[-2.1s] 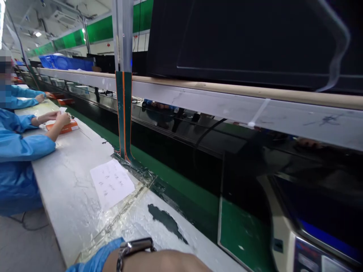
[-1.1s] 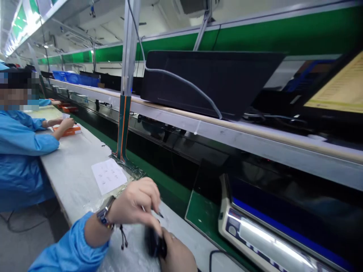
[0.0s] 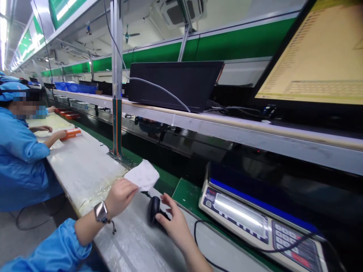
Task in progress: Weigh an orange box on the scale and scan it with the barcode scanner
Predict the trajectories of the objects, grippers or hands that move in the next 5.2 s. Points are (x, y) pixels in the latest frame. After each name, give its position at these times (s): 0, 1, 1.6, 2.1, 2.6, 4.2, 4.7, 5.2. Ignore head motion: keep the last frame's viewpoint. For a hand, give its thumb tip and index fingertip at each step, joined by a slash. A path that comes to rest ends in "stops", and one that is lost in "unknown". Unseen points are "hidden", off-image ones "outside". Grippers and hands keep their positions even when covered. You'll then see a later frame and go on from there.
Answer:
white handwritten paper sheet: (142, 176) (146, 194) (144, 192) (142, 174) (152, 179) (155, 187) stops
left hand: (135, 189)/(138, 189) (145, 196)/(138, 183) (137, 186)/(136, 178) (135, 177)/(136, 170) (144, 190)/(147, 181) (148, 192)/(146, 180) unknown
right hand: (155, 213)/(162, 194) (172, 202)/(172, 199) (168, 203)/(168, 201) (165, 206)/(165, 203) (166, 202)/(165, 201) (172, 200)/(173, 202) stops

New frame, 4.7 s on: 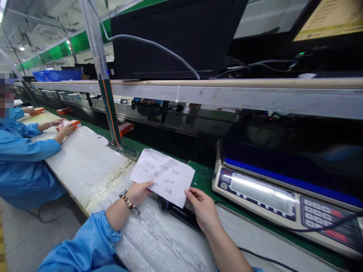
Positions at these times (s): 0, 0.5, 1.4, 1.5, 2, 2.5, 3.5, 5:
white handwritten paper sheet: (163, 177) (164, 178) (164, 179) (164, 178) (166, 177) (170, 178) (185, 144) (219, 266)
black barcode scanner: (175, 210) (175, 210) (175, 210) (175, 210) (175, 210) (175, 210) (175, 210) (170, 199)
orange box with white labels: (125, 128) (125, 128) (125, 128) (125, 128) (125, 128) (125, 128) (145, 131) hidden
right hand: (184, 190)/(185, 189) (184, 190)/(186, 190) (184, 190)/(186, 189) (185, 190)/(185, 189) (184, 190)/(185, 189) (184, 190)/(183, 191) (190, 184)/(187, 188) (174, 221)/(175, 198)

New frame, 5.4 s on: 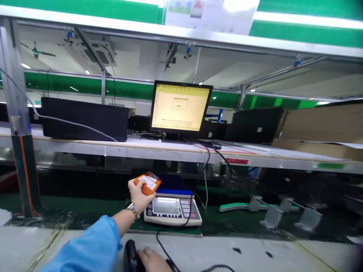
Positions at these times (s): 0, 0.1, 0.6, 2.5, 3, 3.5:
black barcode scanner: (133, 258) (143, 248) (187, 202) hidden hidden hidden
orange box with white labels: (147, 183) (156, 183) (164, 186) stops
left hand: (155, 193)/(146, 184) (161, 194)/(154, 185) (110, 213)/(108, 208) (105, 231)/(106, 230) unknown

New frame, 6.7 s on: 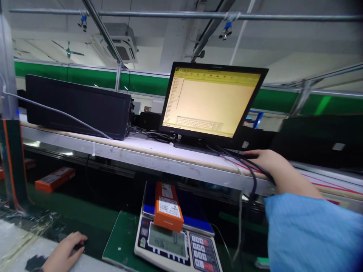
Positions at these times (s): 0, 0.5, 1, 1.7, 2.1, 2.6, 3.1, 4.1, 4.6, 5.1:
orange box with white labels: (55, 179) (55, 179) (55, 179) (55, 179) (55, 179) (55, 179) (55, 179) (55, 179) (104, 185) (94, 180)
left hand: (84, 245)/(87, 242) (84, 245)/(87, 241) (84, 246)/(87, 241) (83, 245)/(86, 239) (82, 244)/(86, 239) (82, 245)/(85, 240) (81, 244)/(86, 239) (84, 243)/(87, 239) (93, 201)/(80, 191) (98, 196)/(90, 191)

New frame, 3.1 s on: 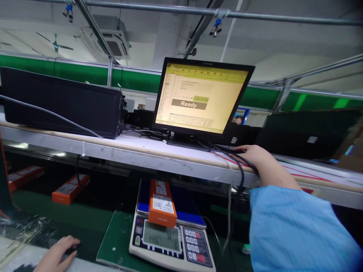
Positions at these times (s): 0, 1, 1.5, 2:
orange box with white labels: (71, 188) (71, 188) (91, 188) (87, 185)
left hand: (74, 249)/(79, 243) (76, 248)/(80, 243) (86, 203)/(71, 194) (92, 197)/(83, 193)
right hand: (229, 155)/(233, 152) (237, 149)/(240, 143) unknown

